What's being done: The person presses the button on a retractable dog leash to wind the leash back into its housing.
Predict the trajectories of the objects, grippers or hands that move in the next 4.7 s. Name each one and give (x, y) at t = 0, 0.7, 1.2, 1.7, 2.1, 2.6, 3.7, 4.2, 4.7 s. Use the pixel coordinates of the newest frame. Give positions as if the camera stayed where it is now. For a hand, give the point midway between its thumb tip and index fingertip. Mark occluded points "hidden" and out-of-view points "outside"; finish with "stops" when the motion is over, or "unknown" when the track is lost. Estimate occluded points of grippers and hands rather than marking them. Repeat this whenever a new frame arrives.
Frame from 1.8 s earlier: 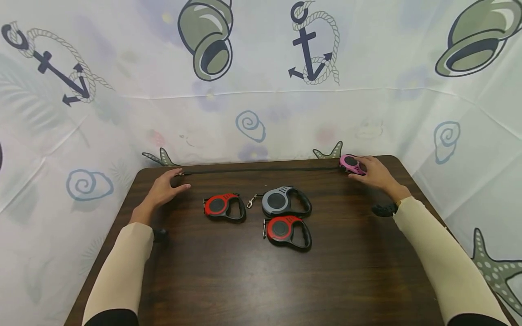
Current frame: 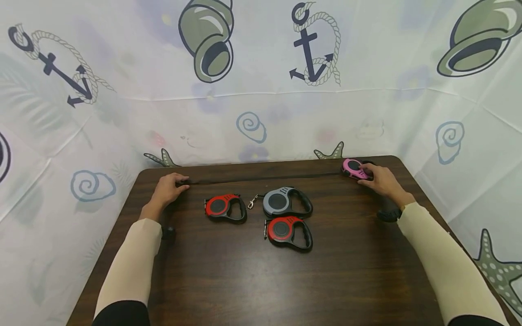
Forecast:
pink retractable dog leash: (357, 168) (357, 170) (358, 169) (360, 169) (360, 169) (362, 168) (368, 174) (373, 177) (376, 179)
left hand: (182, 182) (180, 187) (180, 188) (178, 187) (176, 186) (174, 184) (168, 191) stops
right hand: (352, 175) (352, 175) (354, 174) (354, 173) (355, 172) (356, 169) (361, 166) (369, 165) (373, 166)

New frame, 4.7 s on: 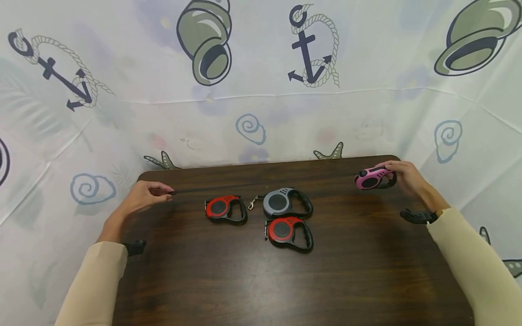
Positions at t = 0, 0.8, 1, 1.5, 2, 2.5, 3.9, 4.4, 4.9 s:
pink retractable dog leash: (375, 178) (378, 180) (379, 180) (377, 179) (374, 180) (371, 182) (354, 183) (348, 183) (342, 186)
left hand: (165, 194) (166, 196) (167, 195) (167, 194) (169, 194) (172, 194) (177, 195) (181, 195) (184, 196)
right hand: (372, 165) (375, 168) (376, 168) (374, 167) (368, 172) (366, 175) (350, 175) (344, 176) (339, 178)

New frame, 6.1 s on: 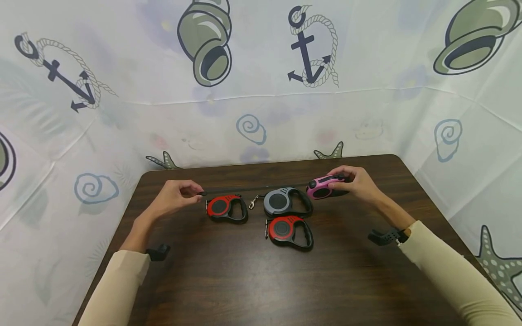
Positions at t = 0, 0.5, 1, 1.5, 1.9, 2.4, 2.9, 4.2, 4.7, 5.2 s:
pink retractable dog leash: (327, 187) (321, 189) (314, 191) (308, 192) (302, 193) (296, 193) (288, 194) (274, 197) (270, 198) (268, 199)
left hand: (196, 196) (202, 197) (207, 197) (215, 196) (221, 196) (225, 196) (231, 196) (241, 197) stops
right hand: (322, 181) (317, 183) (310, 184) (304, 185) (298, 186) (293, 186) (286, 187) (270, 190) (268, 191) (265, 192)

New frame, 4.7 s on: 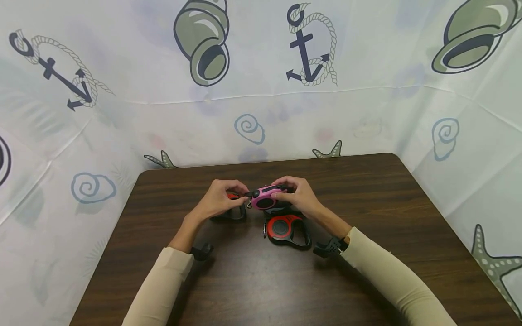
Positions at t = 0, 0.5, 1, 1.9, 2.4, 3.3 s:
pink retractable dog leash: (268, 197) (265, 199) (258, 206) (230, 228) (226, 236) (227, 241)
left hand: (240, 197) (240, 199) (234, 205) (208, 228) (204, 234) (205, 237)
right hand: (265, 190) (263, 191) (255, 197) (228, 217) (222, 224) (227, 228)

